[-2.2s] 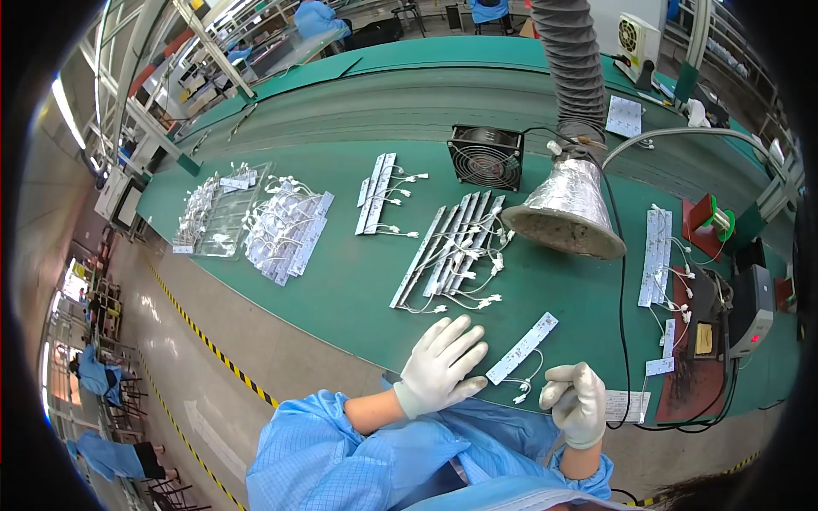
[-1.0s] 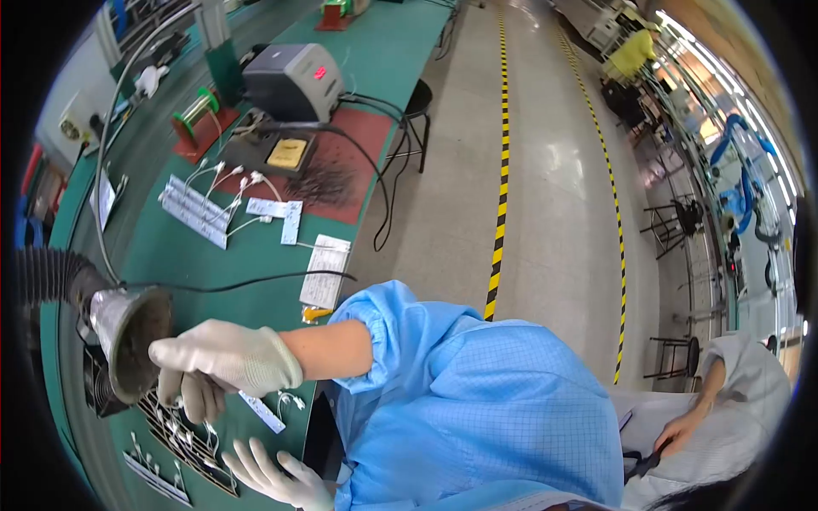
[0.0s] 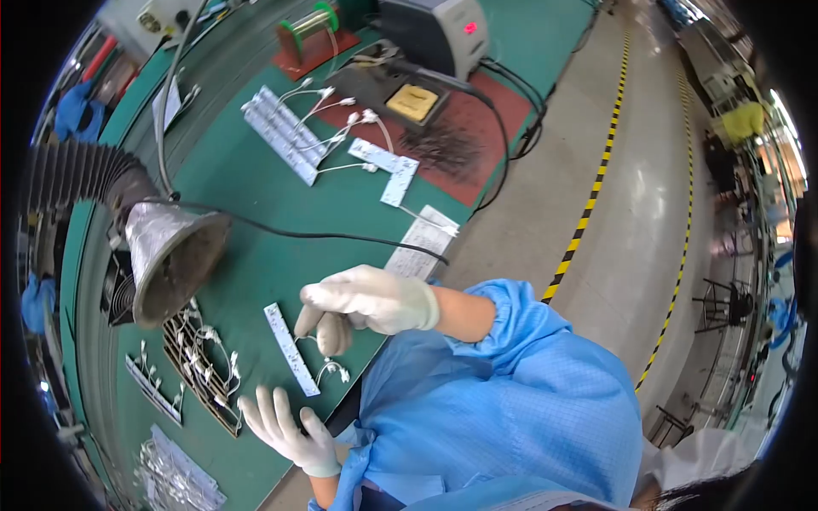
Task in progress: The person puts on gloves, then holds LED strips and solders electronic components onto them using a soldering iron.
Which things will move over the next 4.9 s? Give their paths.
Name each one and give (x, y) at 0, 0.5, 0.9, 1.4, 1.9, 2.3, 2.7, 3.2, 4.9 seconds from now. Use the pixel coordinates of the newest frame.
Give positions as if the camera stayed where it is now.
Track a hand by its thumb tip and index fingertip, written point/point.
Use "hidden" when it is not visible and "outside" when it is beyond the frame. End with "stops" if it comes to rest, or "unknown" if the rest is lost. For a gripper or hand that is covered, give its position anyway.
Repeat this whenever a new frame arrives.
left hand: (299, 409)/(276, 392) (299, 414)/(274, 395) (306, 418)/(275, 404) (303, 410)/(281, 391) (292, 420)/(284, 395) (296, 413)/(282, 390) (305, 415)/(281, 392) (306, 411)/(280, 393) (308, 429)/(289, 432)
right hand: (317, 289)/(307, 333) (312, 288)/(304, 331) (291, 282)/(289, 322) (265, 316)/(285, 351) (272, 327)/(280, 349) (273, 328)/(290, 348) (268, 319)/(291, 340) (271, 321)/(293, 342) (302, 444)/(298, 450)

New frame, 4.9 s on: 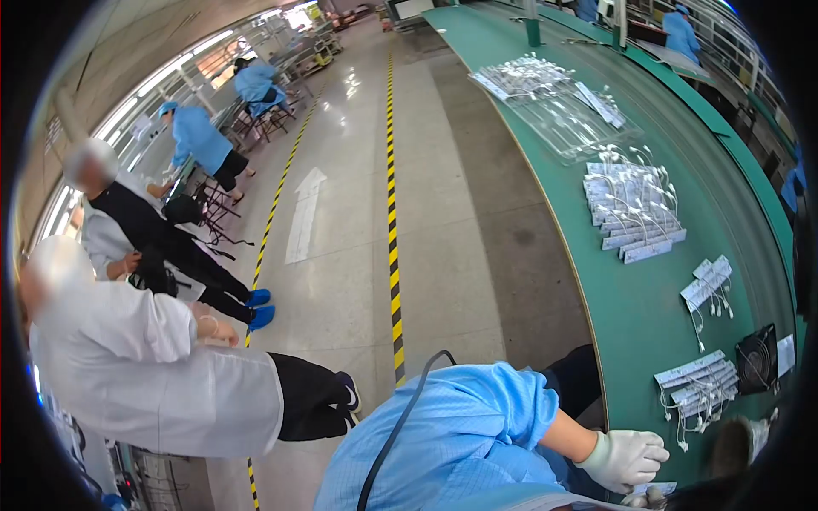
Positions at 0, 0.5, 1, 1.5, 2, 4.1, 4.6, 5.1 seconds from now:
left hand: (628, 487)/(640, 474) (630, 486)/(636, 474) (630, 483)/(639, 471) (633, 485)/(648, 474) (633, 486)/(660, 479) (642, 498)/(667, 493) (638, 496)/(663, 489) (635, 492)/(668, 475)
right hand: (638, 502)/(641, 502) (648, 498)/(657, 494) outside/(651, 506) outside outside unknown

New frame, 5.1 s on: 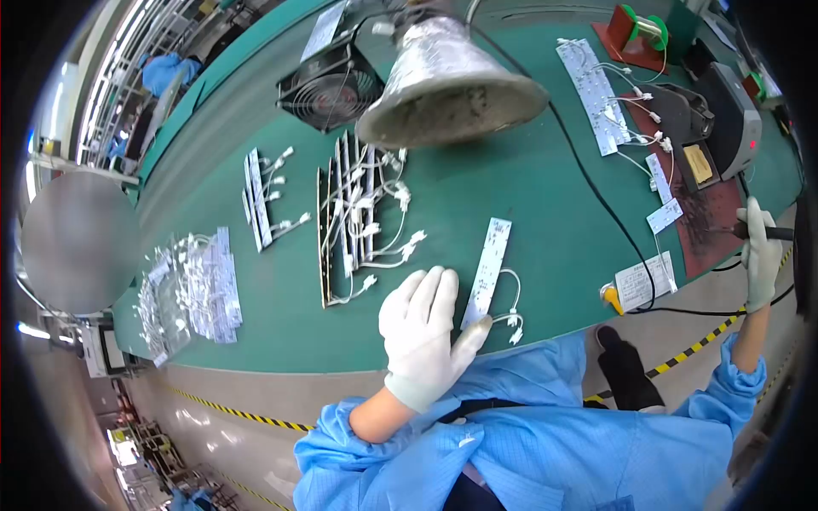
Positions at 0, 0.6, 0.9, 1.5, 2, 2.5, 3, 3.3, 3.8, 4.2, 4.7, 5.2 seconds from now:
short LED strip with white wires: (486, 273) (486, 273) (486, 273) (486, 273) (486, 273) (486, 273) (486, 273) (491, 273) (475, 265) (474, 247) (479, 249) (480, 249)
soldering iron with black handle: (757, 233) (486, 300) (451, 312) (515, 277) (452, 294) (401, 307) (474, 283) (523, 238) (551, 223) (457, 277) (459, 260) (457, 260)
left hand: (472, 323)/(448, 276) (431, 337)/(397, 285) (404, 367)/(387, 320) (487, 312)/(458, 274) (461, 438)/(462, 391) (516, 399)/(499, 382) (485, 319)/(458, 285) (469, 308)/(461, 275) (469, 300)/(478, 291) (453, 280)/(463, 268) (459, 277)/(464, 265) (461, 277)/(464, 265)
right hand: (751, 214)/(742, 206) (645, 310)/(611, 246) (586, 280)/(560, 235) (557, 271)/(540, 234) (554, 264)/(535, 230) (524, 281)/(516, 242) (555, 272)/(540, 233) (539, 258)/(539, 204) (530, 232)/(516, 197) (583, 282)/(551, 254) (538, 310)/(515, 280) (531, 316)/(513, 283)

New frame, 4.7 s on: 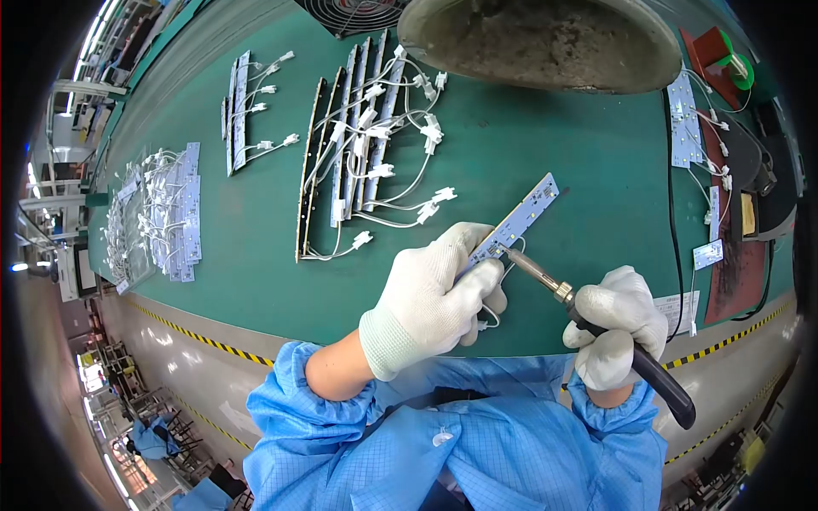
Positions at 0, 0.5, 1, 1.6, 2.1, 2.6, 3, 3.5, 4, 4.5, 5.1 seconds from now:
short LED strip with white wires: (510, 226) (511, 226) (509, 225) (507, 224) (507, 223) (505, 222) (490, 275) (467, 251) stops
soldering iron with black handle: (587, 310) (580, 309) (575, 309) (585, 315) (578, 313) (576, 312) (639, 287) (600, 313) (579, 304) (576, 305) (587, 306)
right hand: (603, 356)/(574, 299) (591, 360)/(569, 300) (580, 362)/(562, 301) (601, 354)/(578, 304) (589, 357)/(570, 305) (589, 349)/(571, 307) (686, 312)/(646, 262) (629, 340)/(597, 293) (580, 351)/(571, 296) (588, 366)/(564, 299) (603, 343)/(574, 292)

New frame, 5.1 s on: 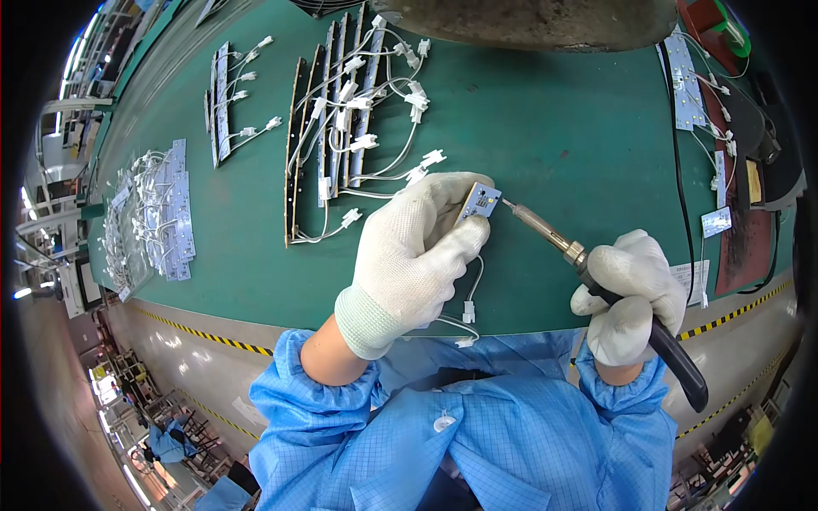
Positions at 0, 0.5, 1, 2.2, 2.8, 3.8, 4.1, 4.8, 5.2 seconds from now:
short LED strip with white wires: (465, 222) (466, 222) (465, 222) (211, 120) stops
soldering iron with black handle: (597, 275) (590, 274) (588, 274) (637, 223) (622, 205) (630, 181) (618, 182) (626, 167) (619, 176)
left hand: (478, 224)/(479, 186) (477, 225)/(476, 188) (478, 225)/(475, 186) (191, 124)/(192, 122) (189, 47)/(177, 45) (191, 50)/(187, 52) (200, 40)/(191, 41) stops
right hand: (617, 317)/(581, 260) (602, 332)/(577, 262) (598, 330)/(576, 264) (683, 239)/(643, 196) (589, 242)/(596, 164) (618, 204)/(590, 167) (594, 221)/(609, 156) (614, 183)/(590, 175) (599, 195)/(601, 144)

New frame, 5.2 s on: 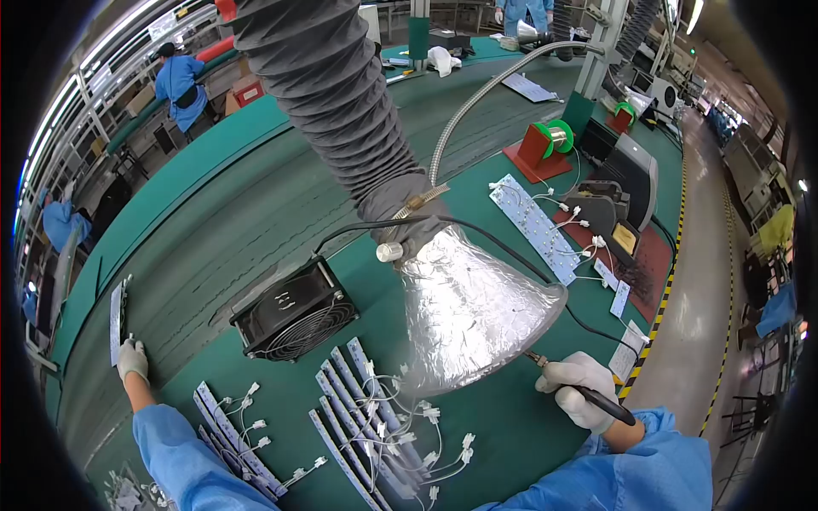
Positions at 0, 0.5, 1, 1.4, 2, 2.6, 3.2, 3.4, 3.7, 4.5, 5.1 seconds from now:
soldering iron with black handle: (562, 378) (563, 374) (565, 381) (564, 376) (558, 381) (572, 381) (600, 367) (606, 364) (593, 434) (568, 449) (575, 440)
long LED strip with white wires: (341, 462) (341, 462) (341, 462) (341, 462) (341, 462) (345, 455) (460, 496) (494, 468) (496, 421) stops
long LED strip with white wires: (354, 454) (354, 454) (354, 454) (354, 454) (354, 454) (354, 454) (354, 454) (382, 484) (407, 506) stops
left hand: (139, 340)/(132, 340) (133, 344)/(125, 339) (135, 352)/(126, 343) (128, 345)/(114, 341) (188, 353)/(180, 347) (387, 496)/(355, 496) outside outside/(488, 487) (509, 461)/(493, 443) stops
right hand: (558, 392)/(546, 374) (558, 389)/(547, 373) (558, 393)/(549, 368) (568, 390)/(558, 357) (564, 404)/(546, 369) (584, 392)/(560, 360) (603, 377)/(588, 358) (618, 366)/(597, 345) (606, 427)/(588, 423) (592, 449)/(561, 443) (587, 441)/(566, 437)

